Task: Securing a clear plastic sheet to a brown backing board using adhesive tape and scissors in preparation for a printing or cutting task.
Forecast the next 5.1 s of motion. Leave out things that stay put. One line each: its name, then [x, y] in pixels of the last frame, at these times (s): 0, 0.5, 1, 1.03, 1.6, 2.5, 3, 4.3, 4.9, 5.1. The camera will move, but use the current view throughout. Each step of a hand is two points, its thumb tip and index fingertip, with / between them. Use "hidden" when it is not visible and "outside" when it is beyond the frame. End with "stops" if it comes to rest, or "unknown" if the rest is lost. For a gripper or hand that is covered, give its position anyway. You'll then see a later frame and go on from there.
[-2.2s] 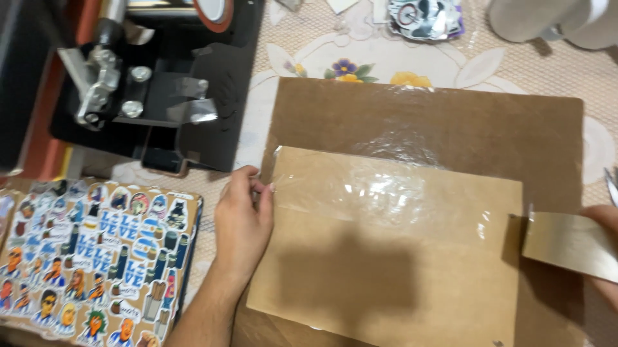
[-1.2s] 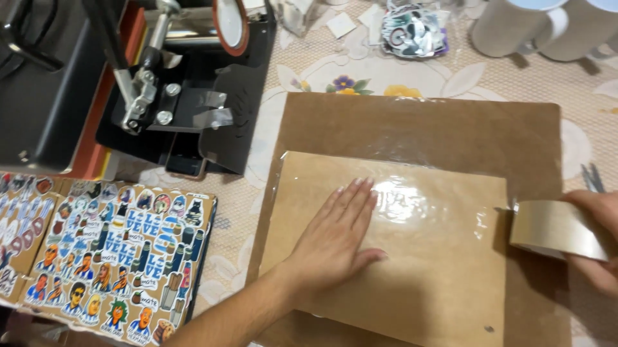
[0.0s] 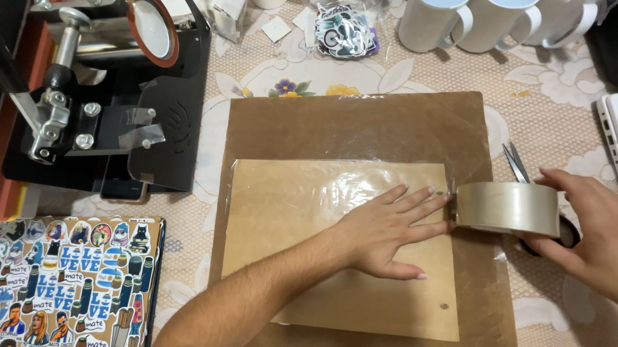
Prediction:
roll of clear packing tape: [507, 209] [505, 209] [524, 211] [524, 211] [526, 209] [529, 210] [604, 106] [464, 299] [424, 336] [417, 333]
black-handled scissors: [529, 187] [528, 198] [505, 240] [503, 243] [476, 291] [473, 270] [526, 236] [545, 267] stops
left hand: [423, 277]/[449, 225] [469, 215]/[467, 188] [517, 216]/[513, 190] [518, 216]/[513, 189] [523, 217]/[517, 192] [523, 215]/[524, 194] [560, 133]/[535, 112] [318, 268]/[363, 245] [351, 334]/[360, 297] [349, 311]/[354, 295]
right hand: [527, 237]/[543, 172] [544, 241]/[553, 211] unknown

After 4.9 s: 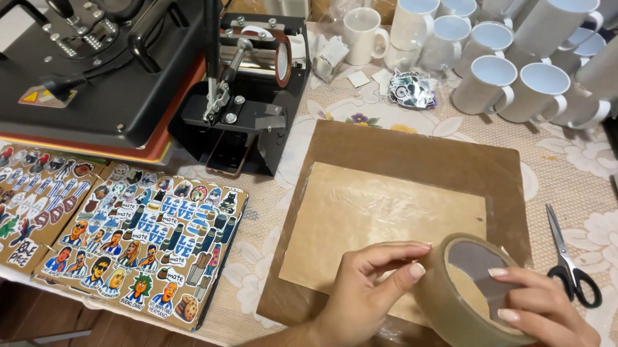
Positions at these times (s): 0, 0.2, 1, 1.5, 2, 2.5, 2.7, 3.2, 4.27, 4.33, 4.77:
roll of clear packing tape: [470, 289] [464, 289] [459, 308] [454, 298] [453, 299] [448, 296] [447, 296] [446, 294] [444, 290] [444, 291] [438, 288]
left hand: [420, 268]/[427, 247] [417, 257]/[421, 248] [402, 280]/[405, 281] [413, 270]/[412, 263] [407, 263]/[407, 268] [409, 260]/[408, 256] [403, 257]/[404, 259] [413, 263]/[412, 253] [406, 264]/[406, 245] [406, 263]/[405, 250] [391, 249]/[390, 251]
right hand: [522, 335]/[504, 309] [515, 339]/[498, 312] outside/[508, 336] [500, 337]/[489, 318] [470, 324]/[484, 303] [453, 321]/[476, 303] [446, 311]/[473, 303] [444, 310]/[471, 303] [452, 317]/[469, 290] [455, 320]/[469, 290] [459, 307]/[463, 283]

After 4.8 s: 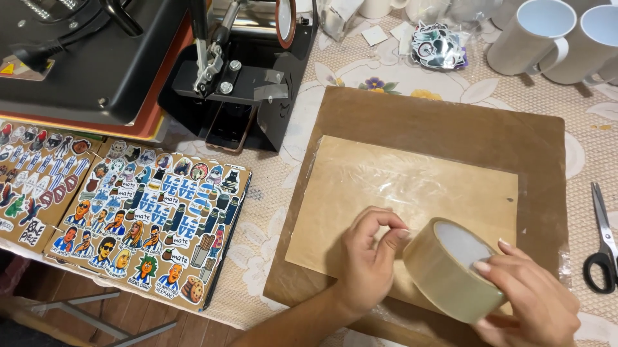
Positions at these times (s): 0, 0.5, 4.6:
roll of clear packing tape: [454, 270] [574, 288] [573, 274]
left hand: [403, 227]/[402, 229] [265, 201]/[266, 199] [293, 180]/[282, 173]
right hand: [477, 289]/[483, 265] outside [583, 307]/[583, 246]

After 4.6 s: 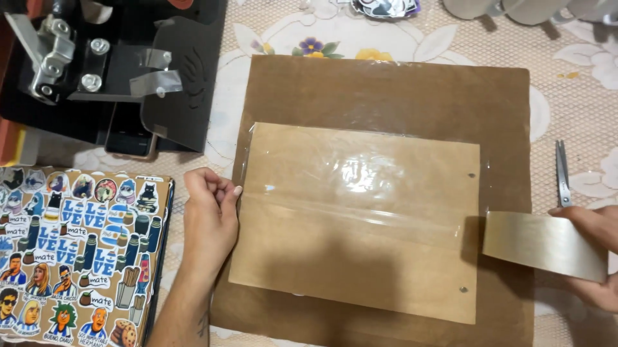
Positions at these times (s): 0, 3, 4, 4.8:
black-handled scissors: [564, 193] [564, 193] [564, 193] [584, 205]
left hand: [233, 189]/[218, 182] [384, 261]/[351, 190] [441, 297]/[475, 234] [454, 280]/[471, 249]

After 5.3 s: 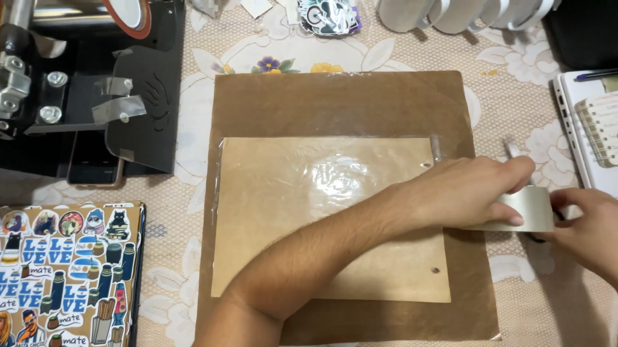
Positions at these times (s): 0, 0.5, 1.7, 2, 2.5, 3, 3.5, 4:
roll of clear packing tape: [514, 209] [523, 207] [519, 210] [522, 214] [522, 214] [573, 139] [451, 16] [205, 235]
black-handled scissors: [529, 191] [485, 322] [475, 309] [477, 293] [472, 279] [503, 252] [501, 196] [508, 207]
left hand: [520, 222]/[509, 188] [534, 221]/[516, 193] [533, 216]/[555, 178] [537, 221]/[561, 182] [539, 221]/[562, 182] [573, 157]/[596, 77] [449, 3]/outside [266, 263]/[269, 255]
right hand: [536, 229]/[550, 200] [510, 323]/[530, 325] [447, 323]/[477, 340] [448, 305]/[483, 324] [443, 282]/[469, 305] [475, 259]/[507, 239] [497, 226]/[513, 210] [320, 273]/[320, 217]

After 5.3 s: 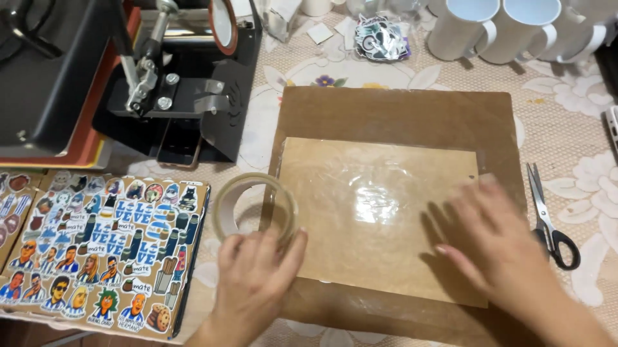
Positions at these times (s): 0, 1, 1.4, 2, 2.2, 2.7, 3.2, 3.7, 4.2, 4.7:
roll of clear packing tape: [255, 212] [283, 222] [284, 220] [334, 214] [411, 249] [428, 258] [425, 263] [414, 236] [428, 241] [422, 242]
left hand: [283, 251]/[297, 231] [319, 229]/[307, 243] [318, 230]/[307, 242] [333, 262]/[351, 243] [388, 283]/[392, 223] [371, 240]/[386, 213] [388, 299]/[391, 213] [400, 273]/[392, 251] [384, 261]/[372, 226] [364, 228]/[365, 236]
right hand: [433, 247]/[441, 205] [412, 232]/[419, 200] [402, 238]/[415, 198] [405, 277]/[432, 216] [430, 280]/[435, 242] [417, 270]/[466, 280] [417, 272]/[465, 262] [428, 274]/[424, 264] [441, 271]/[424, 276] [429, 266]/[416, 269]

